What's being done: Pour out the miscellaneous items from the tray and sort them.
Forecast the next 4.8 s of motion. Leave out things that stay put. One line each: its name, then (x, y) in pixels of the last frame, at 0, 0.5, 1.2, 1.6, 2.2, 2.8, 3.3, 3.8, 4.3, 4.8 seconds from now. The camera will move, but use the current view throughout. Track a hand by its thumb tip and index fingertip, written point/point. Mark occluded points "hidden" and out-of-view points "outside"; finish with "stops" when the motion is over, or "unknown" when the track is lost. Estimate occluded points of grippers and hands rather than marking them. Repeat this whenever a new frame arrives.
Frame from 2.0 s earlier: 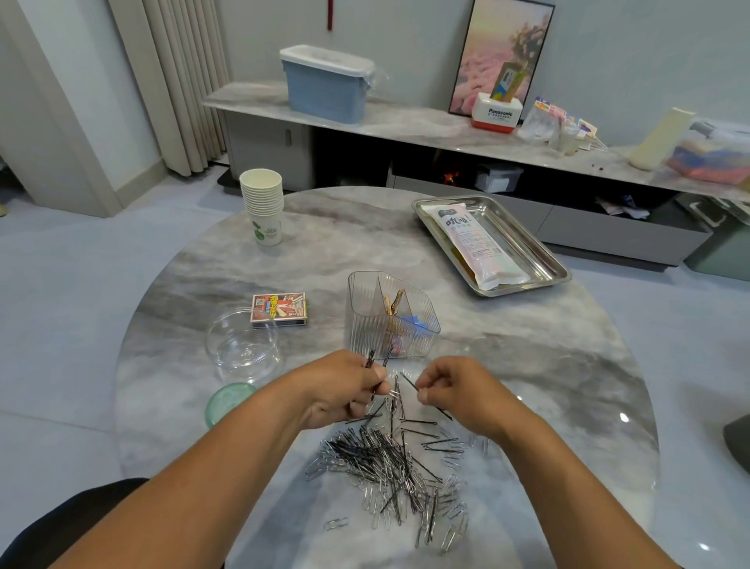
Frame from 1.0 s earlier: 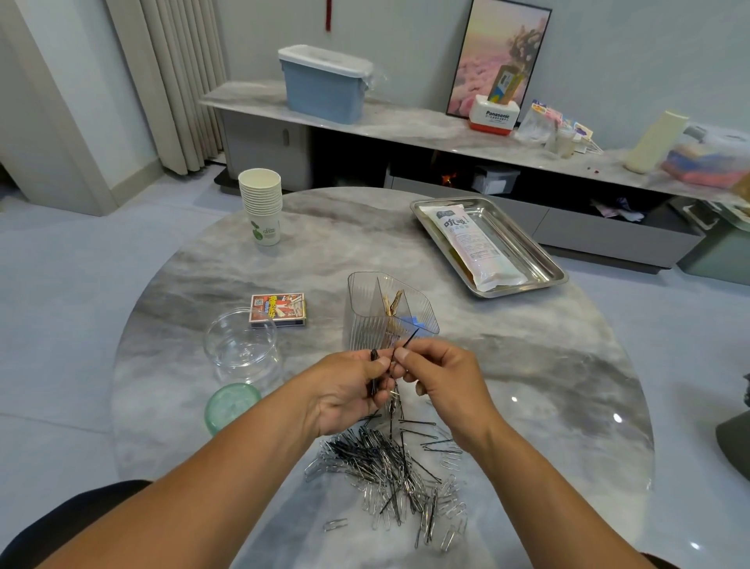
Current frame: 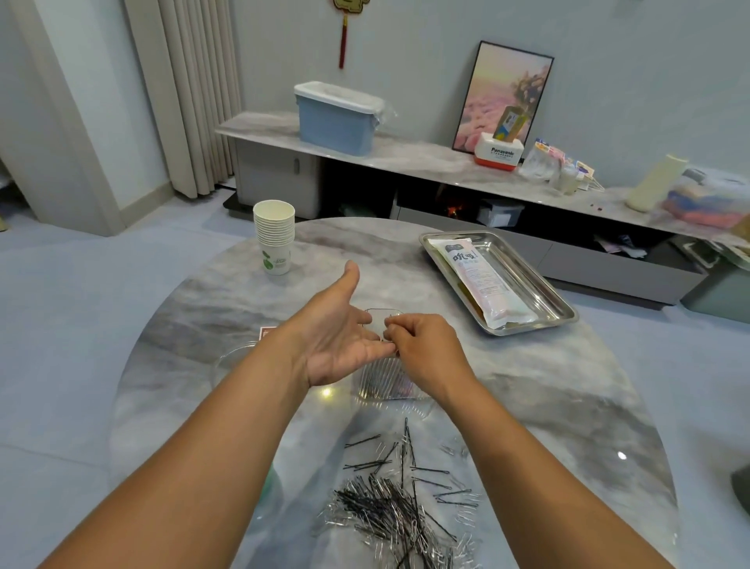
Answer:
bunch of black bobby pins: hidden hidden hidden (427, 474) (428, 483) (418, 433) (398, 416) (383, 410) (383, 424) (402, 421)
left hand: (355, 262)/(370, 324) (381, 419)/(383, 411) (344, 441)/(356, 450) (344, 464)/(351, 447) (357, 459)/(358, 459) (409, 443)/(412, 444) (409, 422)/(411, 432) (393, 423)/(394, 427) (391, 376)/(401, 416) (390, 363)/(420, 415)
right hand: (391, 324)/(382, 321) (432, 436)/(406, 411) (446, 458)/(441, 456) (437, 489)/(438, 475) (452, 486)/(463, 491) (422, 444)/(427, 445) (425, 434)/(428, 438) (424, 488)/(436, 476) (433, 469)/(448, 474) (413, 407)/(415, 418)

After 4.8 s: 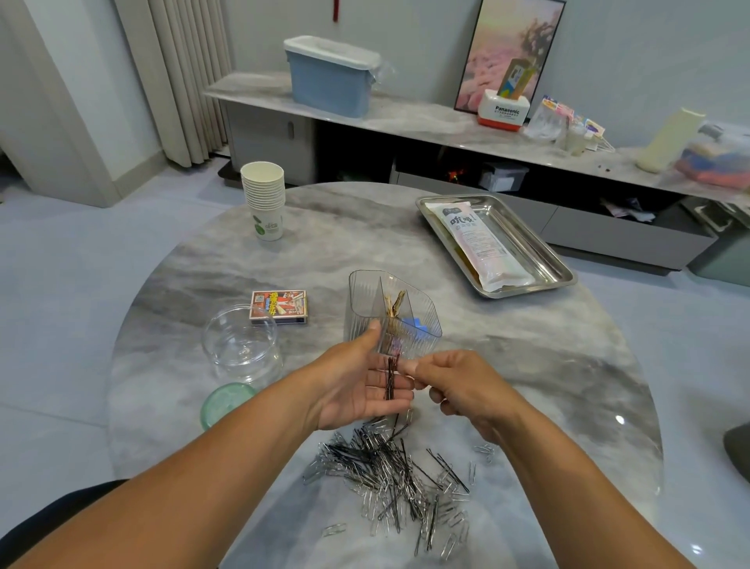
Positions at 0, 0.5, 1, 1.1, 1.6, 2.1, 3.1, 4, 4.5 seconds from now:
bunch of black bobby pins: (390, 378) (369, 374) (374, 370) (375, 369) (380, 365) (367, 360) hidden hidden hidden
bunch of black bobby pins: hidden hidden hidden hidden hidden hidden hidden (365, 452) (384, 414)
left hand: (378, 322)/(409, 373) (395, 405)/(382, 396) (361, 405)/(364, 411) (361, 406)/(363, 412) (400, 385)/(392, 383) (393, 376)/(384, 384) (333, 201)/(355, 249) (336, 457)/(345, 447) (373, 426)/(374, 425)
right hand: (400, 364)/(403, 376) (449, 452)/(456, 437) (435, 443)/(425, 436) (431, 441)/(433, 443) (413, 373)/(417, 368) (421, 346)/(436, 346) (388, 270)/(383, 264) (402, 485)/(410, 460) (419, 472)/(423, 446)

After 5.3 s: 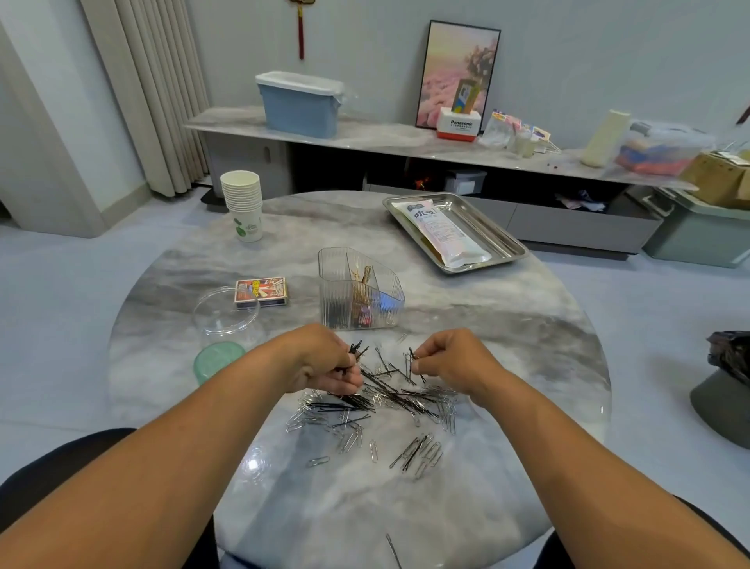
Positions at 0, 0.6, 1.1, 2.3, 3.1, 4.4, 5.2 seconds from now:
bunch of black bobby pins: (355, 352) (361, 357) (358, 351) (375, 347) (341, 325) (349, 355) (370, 358)
left hand: (350, 364)/(351, 361) (353, 348)/(358, 359) (329, 343)/(350, 343) (385, 334)/(389, 343) (343, 320)/(350, 319) (339, 306)/(377, 347) (365, 316)/(398, 357)
right hand: (413, 369)/(419, 364) (407, 361)/(410, 358) (405, 352)/(396, 347) (391, 353)/(383, 341) (407, 382)/(408, 370) (411, 366)/(426, 372) (385, 348)/(388, 360)

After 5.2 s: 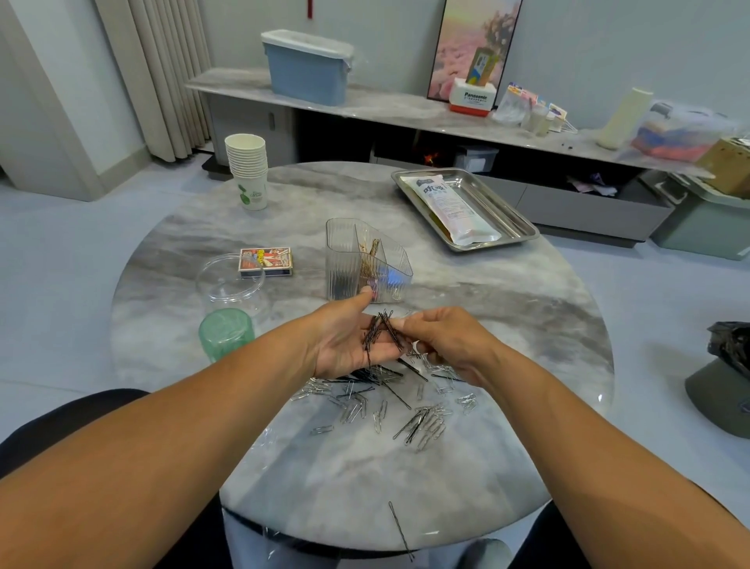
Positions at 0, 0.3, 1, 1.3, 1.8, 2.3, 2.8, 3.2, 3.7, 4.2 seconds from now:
bunch of black bobby pins: (377, 331) (374, 323) (351, 312) (356, 318) (369, 326) (373, 308) (361, 314) (357, 318) (353, 322) (361, 322)
single black bobby pin: (397, 522) (397, 522) (397, 522) (397, 522) (397, 522) (397, 522) (397, 522) (399, 526) (404, 410) (395, 418)
left hand: (373, 289)/(406, 331) (362, 280)/(397, 319) (351, 279)/(375, 301) (352, 280)/(379, 307) (361, 283)/(393, 319) (346, 263)/(393, 292) (347, 273)/(383, 303) (381, 291)/(378, 308) (369, 290)/(377, 305) (376, 293)/(383, 312)
right hand: (393, 321)/(395, 334) (406, 313)/(409, 327) (396, 378)/(411, 375) (417, 380)/(418, 381) (383, 328)/(384, 338) (381, 331)/(388, 345) (382, 371)/(406, 367) (392, 503)/(408, 439) (419, 404)/(418, 380) (407, 416)/(402, 404)

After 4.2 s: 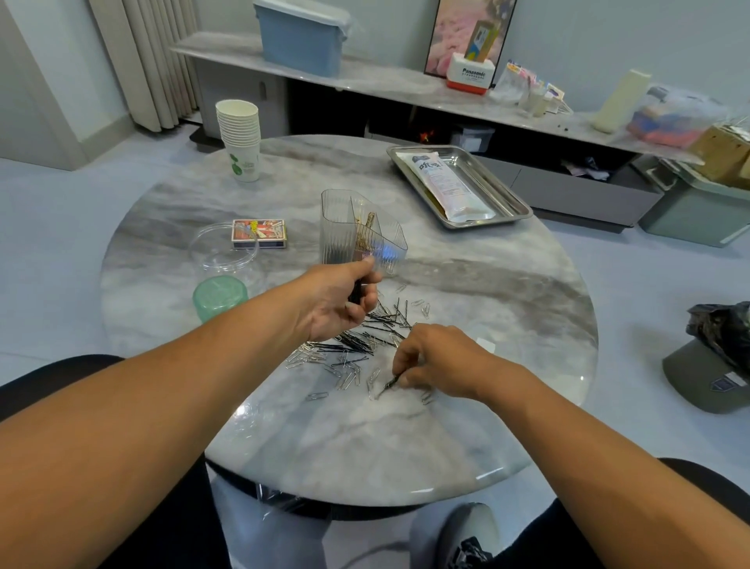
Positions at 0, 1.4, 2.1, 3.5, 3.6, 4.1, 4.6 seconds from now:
bunch of black bobby pins: (356, 292) (347, 299) (339, 293) (376, 314) (378, 312) (326, 205) (332, 252)
left hand: (372, 264)/(378, 282) (364, 268)/(371, 287) (321, 247)/(366, 286) (362, 251)/(406, 302) (364, 250)/(407, 299) (344, 194)/(357, 199) (342, 187)/(340, 207)
right hand: (400, 384)/(395, 373) (399, 353)/(405, 357) (404, 331)/(412, 343) (394, 272)/(374, 283) (399, 260)/(376, 274) (419, 246)/(401, 257) (415, 249)/(402, 260)

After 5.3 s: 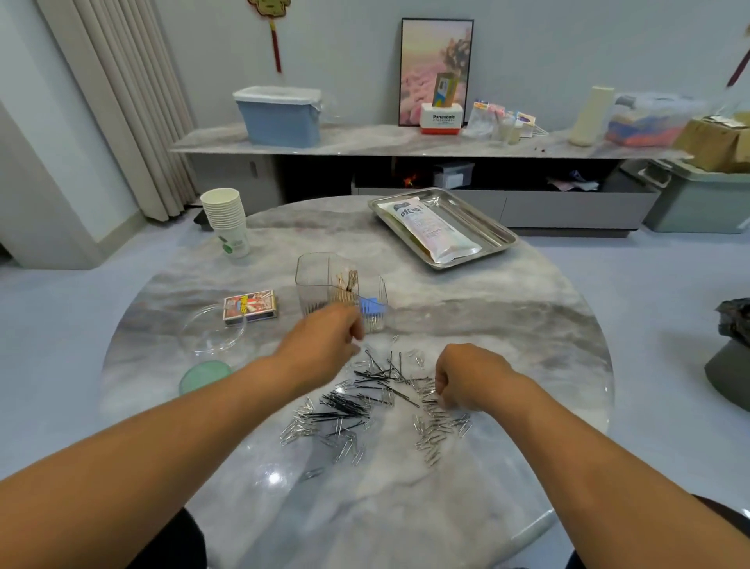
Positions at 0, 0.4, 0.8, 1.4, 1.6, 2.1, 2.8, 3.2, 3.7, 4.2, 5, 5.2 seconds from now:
bunch of black bobby pins: hidden hidden hidden hidden (374, 366) (386, 384) (387, 344) (350, 353) (336, 350) (329, 351) (358, 356) (360, 354)
left hand: (360, 346)/(360, 340) (336, 403)/(338, 391) (335, 372)/(328, 371) (325, 363)/(321, 367) (321, 368)/(328, 366) (339, 375)/(340, 378) (345, 340)/(346, 338) (348, 322)/(372, 339) (335, 313)/(355, 332) (315, 310)/(348, 333) (347, 313)/(384, 349) (359, 320)/(382, 342)
right hand: (454, 398)/(445, 397) (457, 401)/(455, 395) (444, 390)/(437, 380) (372, 372)/(392, 357) (392, 380)/(384, 372) (396, 386)/(404, 386) (384, 345)/(385, 346) (367, 335)/(365, 335) (408, 384)/(400, 377) (395, 380)/(410, 379) (366, 347)/(367, 354) (368, 340)/(371, 348)

